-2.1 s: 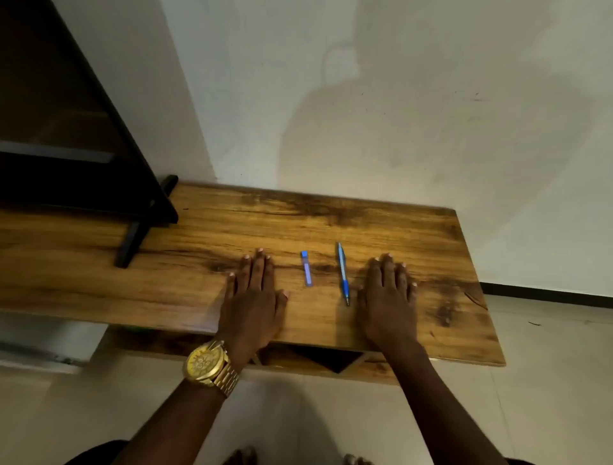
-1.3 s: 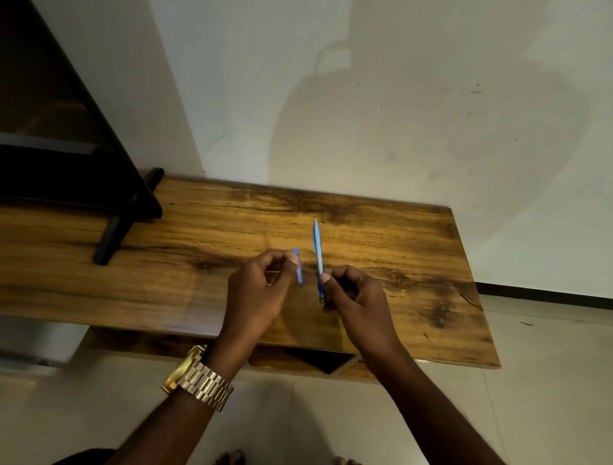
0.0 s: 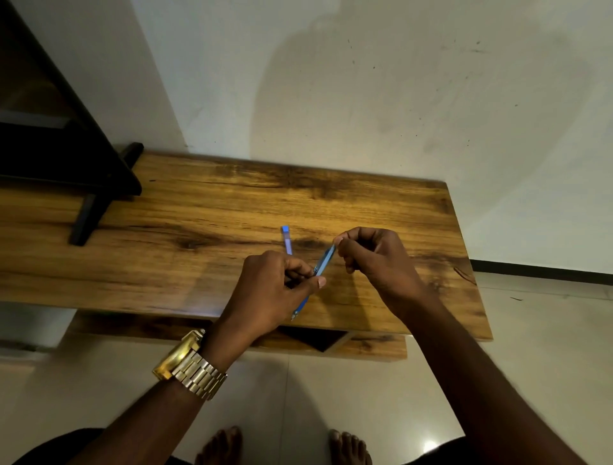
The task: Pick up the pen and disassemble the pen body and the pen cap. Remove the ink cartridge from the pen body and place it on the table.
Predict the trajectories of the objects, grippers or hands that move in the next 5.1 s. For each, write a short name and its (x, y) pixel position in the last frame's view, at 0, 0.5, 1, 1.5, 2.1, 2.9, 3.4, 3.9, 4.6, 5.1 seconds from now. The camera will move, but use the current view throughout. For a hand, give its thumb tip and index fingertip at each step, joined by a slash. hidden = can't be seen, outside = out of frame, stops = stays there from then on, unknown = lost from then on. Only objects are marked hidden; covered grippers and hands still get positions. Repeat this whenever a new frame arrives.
blue mechanical pencil: (314, 278) (299, 269) (306, 270) (316, 276) (308, 280) (329, 268) (322, 269) stops
translucent purple lead case: (288, 245) (288, 245) (288, 245) (288, 245) (288, 245) (288, 245) (284, 246) (281, 246) (319, 245) (325, 243)
blue lead case cap: (285, 229) (285, 229) (285, 229) (285, 229) (285, 229) (285, 229) (285, 229) (291, 235) (332, 229) (344, 223)
clear pencil end cap: (336, 242) (350, 248) (344, 249) stops
tiny white pencil eraser: hidden (313, 232) (322, 232) (336, 241) (346, 242) (357, 243) (357, 243) (357, 243) hidden hidden
left hand: (321, 280)/(317, 275) (306, 268)/(301, 266) (314, 269)/(311, 267) (323, 276)/(320, 273) (318, 277)/(313, 274) (341, 264)/(324, 257) (308, 231)/(289, 243) (283, 244)/(277, 242) (317, 252)/(314, 246) (323, 250)/(320, 245)
right hand: (341, 239)/(337, 246) (351, 241)/(353, 240) (347, 229)/(346, 238) (341, 242)/(339, 247) (362, 241)/(365, 240) (398, 215)/(395, 224) (402, 208)/(399, 219) (388, 210)/(385, 221) (340, 224)/(336, 230) (350, 222)/(347, 225)

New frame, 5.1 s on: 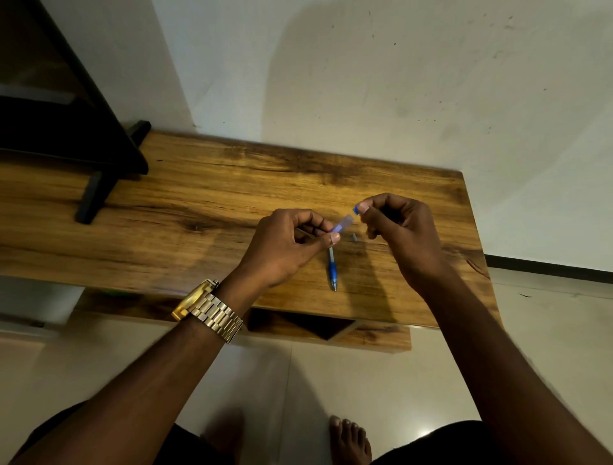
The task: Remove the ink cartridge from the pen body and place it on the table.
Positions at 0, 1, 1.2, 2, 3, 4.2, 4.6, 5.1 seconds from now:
translucent purple lead case: (338, 228) (355, 209) (386, 216) (393, 219) (384, 211) hidden hidden hidden
thin pencil lead: hidden hidden hidden hidden (373, 216) (374, 225) (361, 229) (354, 225)
left hand: (334, 237)/(331, 231) (335, 221)/(339, 210) (359, 227)/(357, 216) (375, 208)/(373, 204) (359, 197)/(359, 196) (318, 217)/(319, 206) (347, 235)/(347, 221) (335, 220)/(331, 217)
right hand: (364, 208)/(360, 212) (455, 192)/(382, 163) (436, 195)/(364, 165) (443, 196)/(364, 167) (443, 196)/(366, 170) (434, 193)/(361, 182) (419, 190)/(344, 186) (408, 181)/(354, 188)

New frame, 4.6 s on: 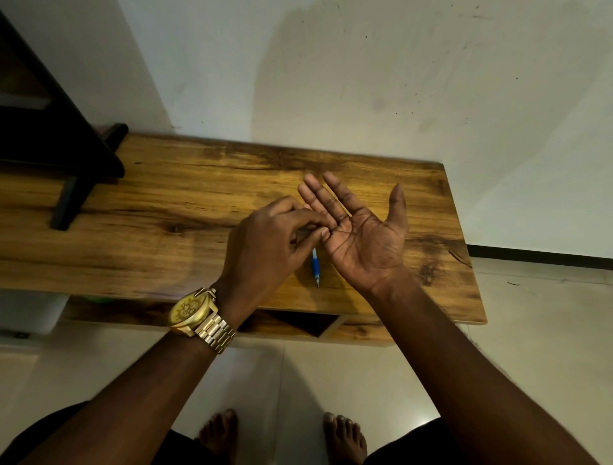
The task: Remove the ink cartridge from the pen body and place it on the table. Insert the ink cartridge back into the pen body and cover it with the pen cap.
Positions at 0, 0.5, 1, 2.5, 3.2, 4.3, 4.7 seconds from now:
blue mechanical pencil: (315, 257) (315, 257) (315, 257) (304, 220) (317, 225) (301, 211) (318, 224)
thin pencil lead: (339, 223) (332, 220) (326, 216) hidden hidden hidden hidden
left hand: (324, 230)/(325, 216) (312, 215)/(308, 212) (321, 217)/(319, 217) (309, 222)/(303, 211) (321, 226)/(317, 218) (307, 213)/(301, 206) (322, 229)/(320, 218)
right hand: (394, 181)/(321, 181) (382, 173)/(332, 183) (335, 207)/(331, 209) (357, 188)/(352, 190) (350, 194)/(338, 194) (361, 192)/(356, 193) (354, 187)/(346, 189)

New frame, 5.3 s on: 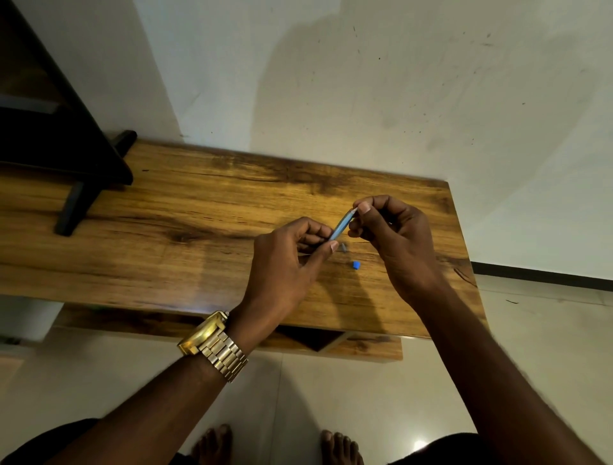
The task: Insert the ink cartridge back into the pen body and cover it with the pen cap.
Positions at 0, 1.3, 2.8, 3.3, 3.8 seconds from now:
blue mechanical pencil: (330, 242) (310, 226) (329, 245) (329, 236) (346, 232)
clear pencil end cap: (344, 247) hidden (356, 213) (342, 196) (355, 192)
tiny white pencil eraser: (355, 209) (327, 187) hidden hidden hidden
left hand: (331, 245)/(329, 233) (314, 228)/(309, 220) (330, 247)/(329, 232) (329, 237)/(325, 230) (313, 231)/(311, 228)
right hand: (364, 210)/(355, 212) (344, 234)/(344, 229) (362, 220)/(359, 210) (364, 216)/(357, 207) (351, 211)/(349, 217)

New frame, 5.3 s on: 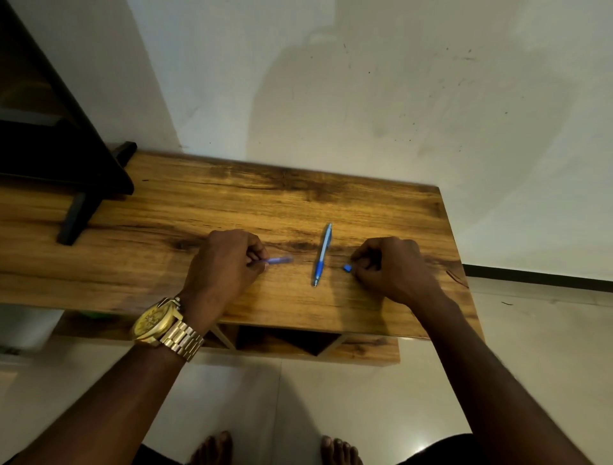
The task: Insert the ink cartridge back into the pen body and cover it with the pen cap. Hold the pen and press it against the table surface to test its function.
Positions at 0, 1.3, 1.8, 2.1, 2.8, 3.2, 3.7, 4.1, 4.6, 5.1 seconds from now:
blue mechanical pencil: (323, 254) (323, 254) (323, 254) (323, 254) (330, 257) (342, 207) (339, 204) (351, 210) (370, 223) (373, 222)
translucent purple lead case: (274, 261) (316, 242) (313, 239) (282, 235) (284, 251) stops
blue lead case cap: (348, 268) (333, 233) (328, 226) (287, 225) (289, 232) stops
clear pencil end cap: (329, 226) (329, 226) (329, 226) (329, 226) (350, 190) (366, 162) (359, 151) (371, 161) (401, 175) (405, 173)
left hand: (264, 266)/(268, 256) (306, 254)/(304, 245) (304, 254)/(301, 246) (282, 244)/(273, 244) (280, 233)/(265, 197) (290, 271)/(256, 212) stops
right hand: (359, 268)/(355, 259) (341, 237)/(340, 229) (343, 225)/(338, 223) (355, 224)/(351, 227) (317, 245)/(335, 235) (348, 193)/(341, 188) (342, 184)/(354, 142) (354, 188)/(363, 151) (397, 167)/(379, 218) (397, 169)/(383, 214)

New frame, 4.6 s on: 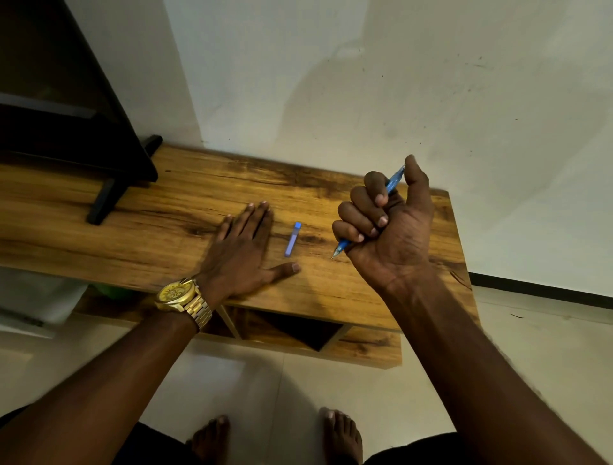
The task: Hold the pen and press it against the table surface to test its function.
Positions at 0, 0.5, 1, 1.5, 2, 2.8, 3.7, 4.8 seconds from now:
blue mechanical pencil: (371, 211) (374, 210) (375, 216) (379, 216) stops
clear pencil end cap: (403, 169) (407, 167) (410, 179) (422, 185) (419, 184) (433, 186) stops
right hand: (400, 162)/(380, 207) (401, 164)/(384, 204) (404, 173)/(391, 211) (416, 180)/(398, 214) (413, 177)/(400, 214) (423, 180)/(408, 215) (420, 177)/(408, 214) (421, 172)/(405, 214)

